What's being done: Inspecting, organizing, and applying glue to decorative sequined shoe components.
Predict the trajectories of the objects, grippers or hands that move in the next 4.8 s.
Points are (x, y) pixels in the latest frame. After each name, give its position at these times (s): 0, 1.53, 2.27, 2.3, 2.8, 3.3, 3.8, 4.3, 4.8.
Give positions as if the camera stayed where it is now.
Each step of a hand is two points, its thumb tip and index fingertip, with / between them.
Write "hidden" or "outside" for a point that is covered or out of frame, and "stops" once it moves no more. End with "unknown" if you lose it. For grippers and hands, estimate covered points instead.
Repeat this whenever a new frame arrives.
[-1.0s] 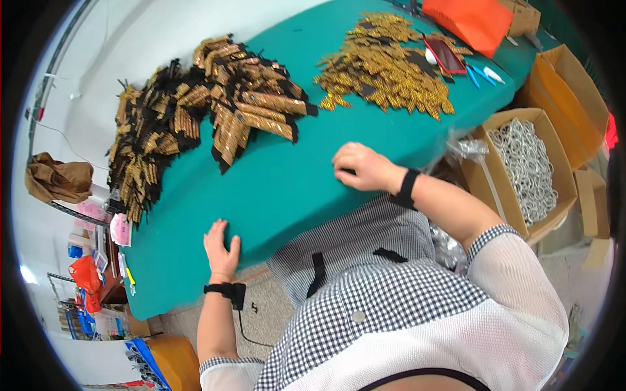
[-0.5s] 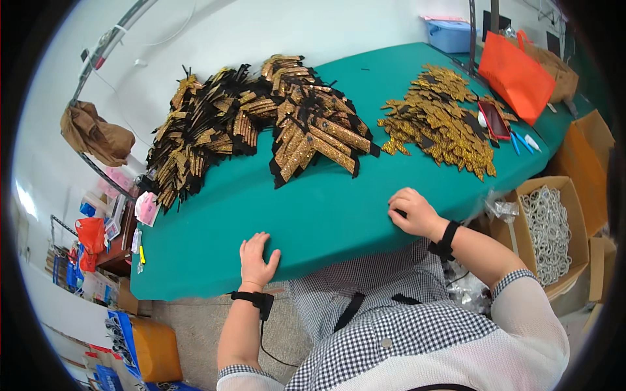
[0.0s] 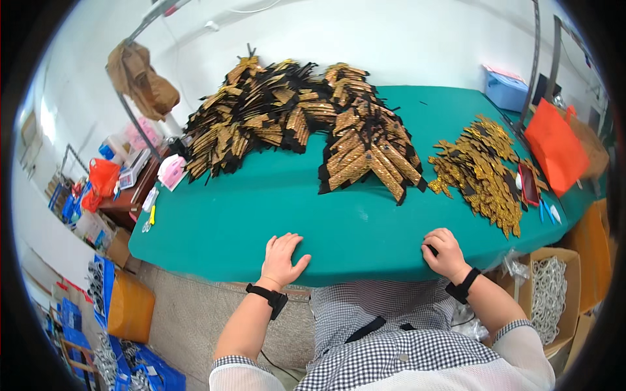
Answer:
small white glue bottle: (518, 181) (518, 181) (518, 181) (518, 181) (518, 181) (518, 181) (521, 171) (525, 157) (518, 183)
left hand: (308, 257)/(300, 239) (326, 260)/(315, 239) (276, 251)/(274, 240) (274, 249)/(273, 239) (280, 243)/(277, 239) (275, 244)/(272, 238) stops

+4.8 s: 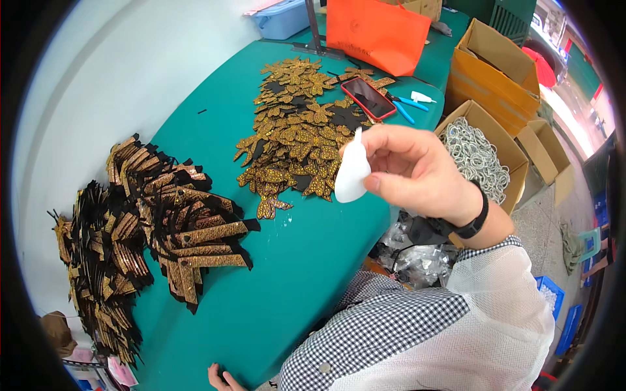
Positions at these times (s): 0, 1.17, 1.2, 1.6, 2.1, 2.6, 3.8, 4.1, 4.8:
small white glue bottle: (352, 171) (264, 298) (265, 291) (306, 262) (330, 213) (327, 216) (239, 256) (259, 337) hidden
left hand: (224, 372)/(216, 366) (283, 302)/(267, 279) (281, 298)/(267, 276) (313, 273)/(300, 245) (286, 207)/(284, 198) (307, 193)/(301, 183) (248, 256)/(249, 247) (262, 326)/(258, 321) (285, 350)/(276, 345)
right hand: (370, 185)/(347, 156) (283, 306)/(269, 296) (286, 303)/(273, 291) (309, 266)/(299, 256) (331, 221)/(327, 212) (328, 224)/(327, 216) (271, 173)/(283, 171) (273, 47)/(289, 49) (266, 90)/(274, 77)

